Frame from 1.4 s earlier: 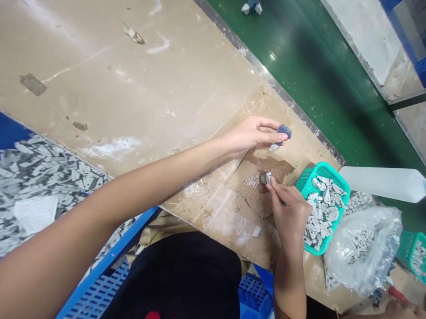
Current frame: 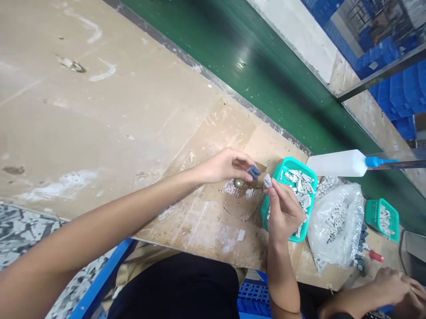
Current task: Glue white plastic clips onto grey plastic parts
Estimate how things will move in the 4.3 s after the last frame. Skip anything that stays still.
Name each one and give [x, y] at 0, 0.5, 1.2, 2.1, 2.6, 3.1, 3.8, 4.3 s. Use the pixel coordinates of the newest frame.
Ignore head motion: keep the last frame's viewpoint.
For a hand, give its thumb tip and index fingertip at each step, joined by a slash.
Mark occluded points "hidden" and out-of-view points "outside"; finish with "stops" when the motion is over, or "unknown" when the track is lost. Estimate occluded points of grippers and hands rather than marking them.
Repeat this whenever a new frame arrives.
grey plastic part: [254, 171] [258, 183] [261, 185] [250, 149] [248, 162] [245, 166] [241, 160] [278, 162]
white plastic clip: [268, 181] [262, 183] [263, 182] [252, 138] [253, 153] [251, 156] [251, 152] [282, 163]
left hand: [254, 183]/[256, 174] [256, 195]/[261, 184] [252, 191]/[256, 182] [231, 146]/[239, 136] [233, 151]/[239, 148] [234, 151]/[238, 148] [234, 145]/[239, 145] [253, 162]/[252, 144]
right hand: [271, 189]/[270, 179] [268, 190]/[264, 182] [262, 193]/[249, 181] [303, 187]/[303, 175] [304, 186]/[305, 174] [286, 185]/[279, 176] [280, 181]/[282, 172] [278, 176]/[278, 169]

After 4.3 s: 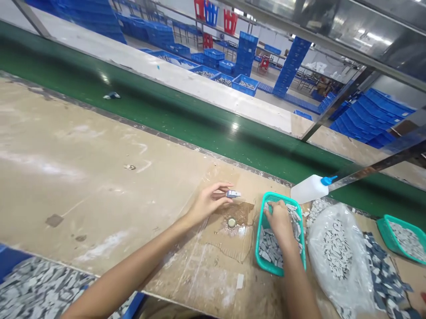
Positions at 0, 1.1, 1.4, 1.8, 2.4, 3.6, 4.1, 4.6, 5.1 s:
grey plastic part: [230, 194] [222, 155] [231, 147] [165, 133] stops
grey plastic part: hidden hidden [298, 176] [298, 176] [266, 167] [212, 191] [214, 191] [221, 193] [234, 213]
white plastic clip: [237, 194] [225, 153] [235, 146] [169, 134] stops
white plastic clip: [270, 208] [256, 207] [252, 207] [259, 206] [257, 209] [238, 220] [237, 220] [243, 215] [251, 214]
left hand: [233, 200]/[232, 187] [226, 155]/[221, 153] [229, 147]/[227, 143] [267, 165]/[268, 158] [266, 172]/[264, 168] [226, 191]/[229, 186] [225, 192]/[229, 187] [230, 198]/[231, 190] [239, 224]/[241, 213]

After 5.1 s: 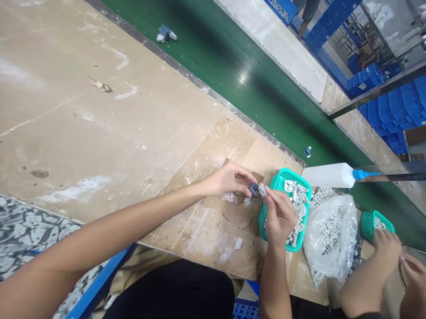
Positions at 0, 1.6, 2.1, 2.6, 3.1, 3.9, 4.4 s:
grey plastic part: [254, 189] [275, 168] [266, 100] outside stops
grey plastic part: [308, 152] [308, 152] [308, 152] [306, 126] [287, 152] [233, 158] [238, 165]
white plastic clip: [262, 189] [271, 161] [271, 105] [193, 58] stops
white plastic clip: hidden [289, 186] [289, 188] [295, 203] [257, 188] [238, 190] [249, 188]
left hand: [254, 200]/[257, 188] [248, 161]/[247, 153] [251, 102]/[249, 96] [269, 124]/[276, 122] [257, 151]/[252, 145] [244, 164]/[245, 155] [243, 173]/[243, 165]
right hand: [268, 197]/[263, 188] [292, 186]/[290, 184] [293, 186]/[290, 186] [300, 206]/[290, 201] [259, 194]/[255, 187] [242, 198]/[235, 193] [252, 196]/[249, 188]

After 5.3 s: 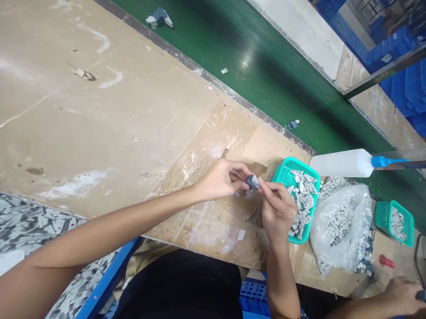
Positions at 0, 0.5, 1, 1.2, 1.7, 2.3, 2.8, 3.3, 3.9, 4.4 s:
grey plastic part: [251, 181] [254, 181] [254, 177] [256, 173] [274, 169] [304, 160] [262, 29] hidden hidden hidden
grey plastic part: [294, 124] [294, 124] [294, 124] [294, 124] [294, 124] [294, 124] [294, 124] [270, 61] [236, 147] [234, 149]
white plastic clip: [256, 181] [256, 179] [256, 174] [263, 169] [277, 162] [310, 154] [269, 31] hidden hidden hidden
white plastic clip: hidden hidden hidden hidden hidden hidden [292, 193] [277, 195] [242, 183] [238, 182]
left hand: [248, 188]/[251, 181] [251, 187]/[248, 181] [252, 185]/[256, 170] [248, 175]/[251, 166] [239, 169]/[242, 158] [248, 160]/[250, 153] [224, 57]/[222, 50] [238, 87]/[245, 77] [242, 149]/[239, 150] [238, 149]/[242, 151]
right hand: [267, 191]/[257, 180] [267, 193]/[259, 178] [261, 186]/[250, 173] [279, 185]/[280, 169] [320, 200]/[320, 187] [299, 177]/[292, 178] [294, 195]/[286, 193] [277, 198]/[272, 190] [247, 189]/[244, 180] [241, 189]/[240, 184]

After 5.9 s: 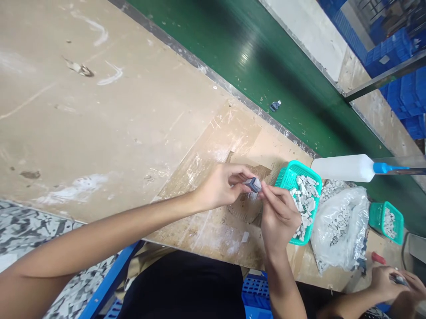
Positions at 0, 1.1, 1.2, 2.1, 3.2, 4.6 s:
grey plastic part: [252, 184] [252, 173] [250, 166] outside stops
grey plastic part: [275, 105] [275, 105] [275, 105] [237, 69] [244, 156] [251, 189]
white plastic clip: [258, 184] [245, 160] [243, 155] hidden outside outside
white plastic clip: hidden hidden hidden [284, 186] [250, 183] [256, 188]
left hand: [252, 189]/[255, 183] [239, 172]/[241, 161] [240, 166]/[243, 155] [240, 81]/[241, 78] [248, 167]/[247, 162] [255, 198]/[258, 194]
right hand: [268, 194]/[263, 183] [329, 210]/[324, 195] [319, 208]/[313, 198] [305, 195]/[301, 186] [248, 195]/[242, 187] [268, 202]/[258, 192]

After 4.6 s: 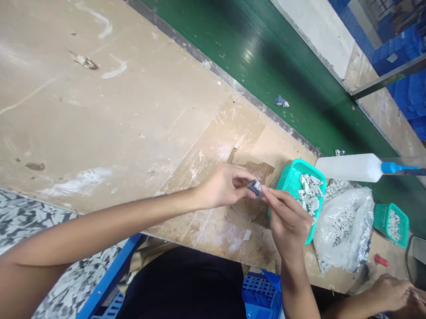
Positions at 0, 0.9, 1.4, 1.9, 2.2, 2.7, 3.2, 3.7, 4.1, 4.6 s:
grey plastic part: [254, 187] [233, 164] [209, 59] [192, 22] [192, 22] [192, 22] hidden hidden hidden hidden
grey plastic part: [281, 102] [281, 102] [281, 102] [275, 79] [277, 82] [246, 153] [247, 159] [247, 171] [251, 189] [243, 181]
white plastic clip: [258, 186] [237, 156] [214, 58] [199, 25] [199, 25] [199, 25] hidden hidden hidden hidden
white plastic clip: hidden hidden hidden [295, 196] [293, 202] [251, 182] [246, 181] [259, 182] [256, 189] [246, 176]
left hand: [258, 195]/[262, 191] [241, 163]/[244, 157] [232, 66]/[232, 51] [252, 84]/[256, 78] [255, 95]/[257, 84] [242, 157]/[244, 151] [245, 162]/[247, 155] [244, 178]/[246, 168] [245, 191]/[250, 186] [247, 188]/[248, 176]
right hand: [272, 200]/[262, 189] [307, 196]/[318, 174] [297, 207]/[294, 194] [295, 198]/[290, 194] [294, 206]/[288, 197] [257, 190]/[250, 181] [251, 190]/[245, 184] [263, 192]/[262, 184] [263, 200]/[260, 190] [258, 189]/[245, 175]

